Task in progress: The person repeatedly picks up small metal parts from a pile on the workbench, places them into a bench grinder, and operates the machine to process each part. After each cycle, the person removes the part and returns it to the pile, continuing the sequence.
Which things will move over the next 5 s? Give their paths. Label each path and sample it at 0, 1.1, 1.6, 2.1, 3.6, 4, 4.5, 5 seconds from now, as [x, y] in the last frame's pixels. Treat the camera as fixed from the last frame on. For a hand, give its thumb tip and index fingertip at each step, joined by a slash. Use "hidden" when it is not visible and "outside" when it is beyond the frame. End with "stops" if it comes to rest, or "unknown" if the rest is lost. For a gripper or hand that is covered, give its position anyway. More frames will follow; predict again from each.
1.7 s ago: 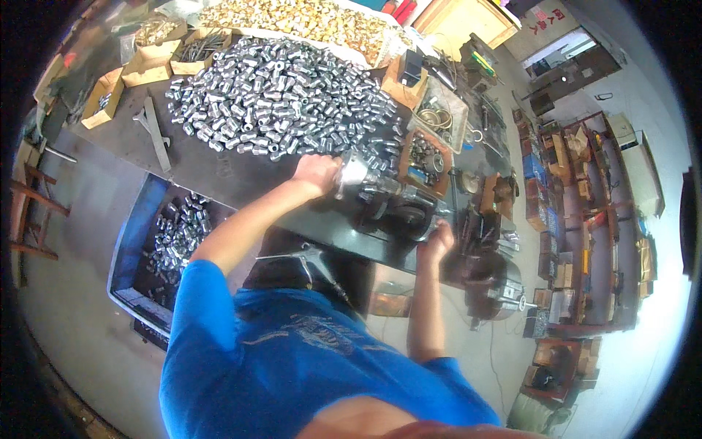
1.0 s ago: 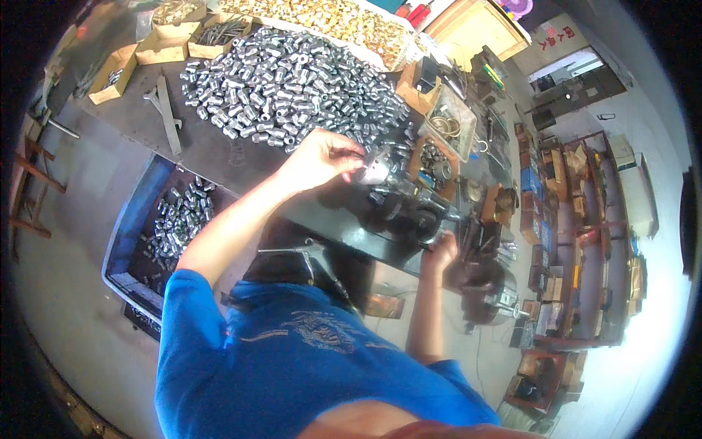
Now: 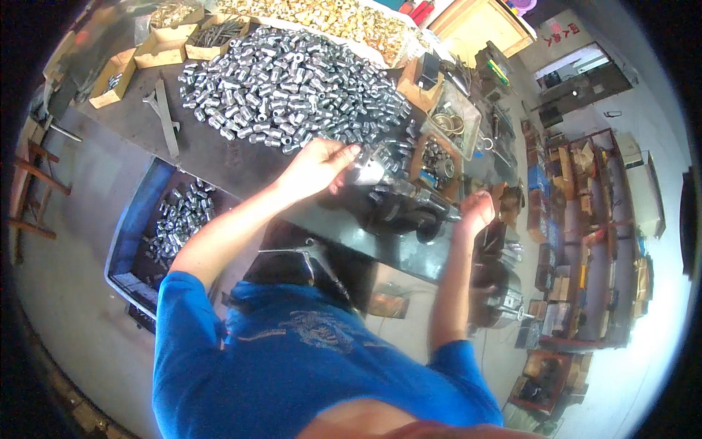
small silver metal fitting: [351, 157] hidden hidden hidden [341, 163] [319, 191] [329, 244] [329, 239]
black crank handle of the bench machine: [454, 217] [432, 244] [432, 253] [434, 247] [450, 247] [445, 230] stops
left hand: [357, 147]/[343, 173] [358, 154]/[347, 168] [357, 156]/[342, 172] [363, 150]/[347, 164] [346, 147]/[339, 171] [310, 193]/[313, 193] [322, 255]/[320, 238] [326, 256]/[318, 237]
right hand: [482, 194]/[478, 195] [449, 234]/[445, 235] [455, 244]/[452, 246] [453, 234]/[450, 238] [481, 244]/[473, 245] [424, 275]/[422, 258] [344, 288]/[350, 232] [340, 291]/[340, 249]

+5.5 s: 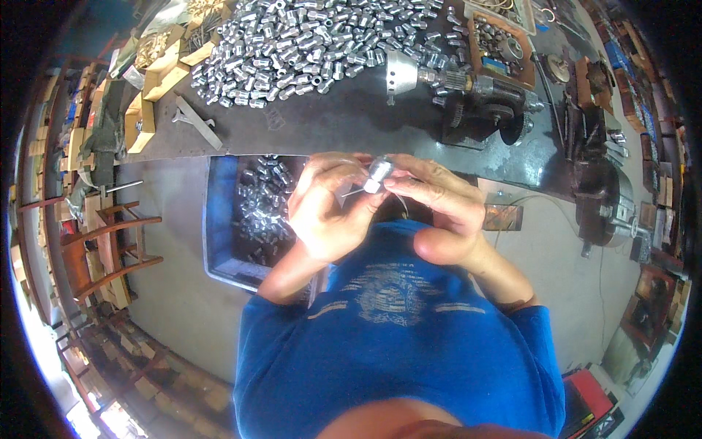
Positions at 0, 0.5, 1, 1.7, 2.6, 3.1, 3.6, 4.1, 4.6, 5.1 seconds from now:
small silver metal fitting: [377, 173] [363, 163] [367, 167] hidden hidden hidden hidden hidden hidden hidden
metal air blow gun: hidden hidden hidden [400, 183] [305, 166] [335, 166] [335, 175] [338, 171] stops
black crank handle of the bench machine: [528, 125] [528, 125] [528, 125] [528, 125] [528, 125] [544, 131] [558, 117] [550, 141] [532, 140] [546, 107]
left hand: [383, 188]/[364, 171] [359, 187]/[350, 159] [346, 175]/[377, 161] [263, 214]/[260, 210] [332, 176]/[331, 158] [359, 187]/[358, 169] [356, 194]/[355, 170] [357, 192]/[355, 174] stops
right hand: [416, 253]/[393, 179] [398, 241]/[385, 174] [399, 235]/[387, 170] [424, 212]/[421, 208] [431, 228]/[421, 206] [557, 127]/[544, 113] [548, 86]/[538, 86] [585, 128]/[576, 130] [549, 119]/[541, 113] [567, 90]/[558, 79]

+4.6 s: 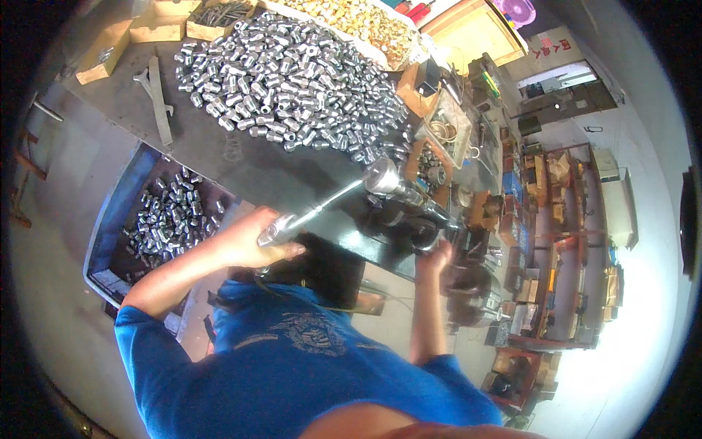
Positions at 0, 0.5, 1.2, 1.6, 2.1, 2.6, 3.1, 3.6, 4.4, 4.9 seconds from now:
metal air blow gun: [281, 228] [279, 224] [304, 253] [354, 297] [319, 286] [319, 287] [321, 285] [320, 285] [316, 281] [314, 279]
black crank handle of the bench machine: [429, 246] [448, 225] [447, 253] stops
left hand: [297, 251]/[300, 235] [298, 249]/[299, 233] [318, 282]/[305, 258] [267, 246]/[273, 247] [356, 194]/[382, 191] [365, 209]/[387, 207] [335, 195]/[350, 191] [369, 191]/[382, 183] [375, 188]/[374, 181] [392, 115]/[380, 127]
right hand: [446, 233]/[441, 227] [469, 215]/[465, 206] [308, 292]/[303, 252] [351, 316]/[350, 311] [317, 301]/[317, 292] [319, 302]/[318, 292] [316, 298]/[317, 295] [318, 297]/[320, 296] [315, 297]/[315, 287] [315, 295]/[313, 288]

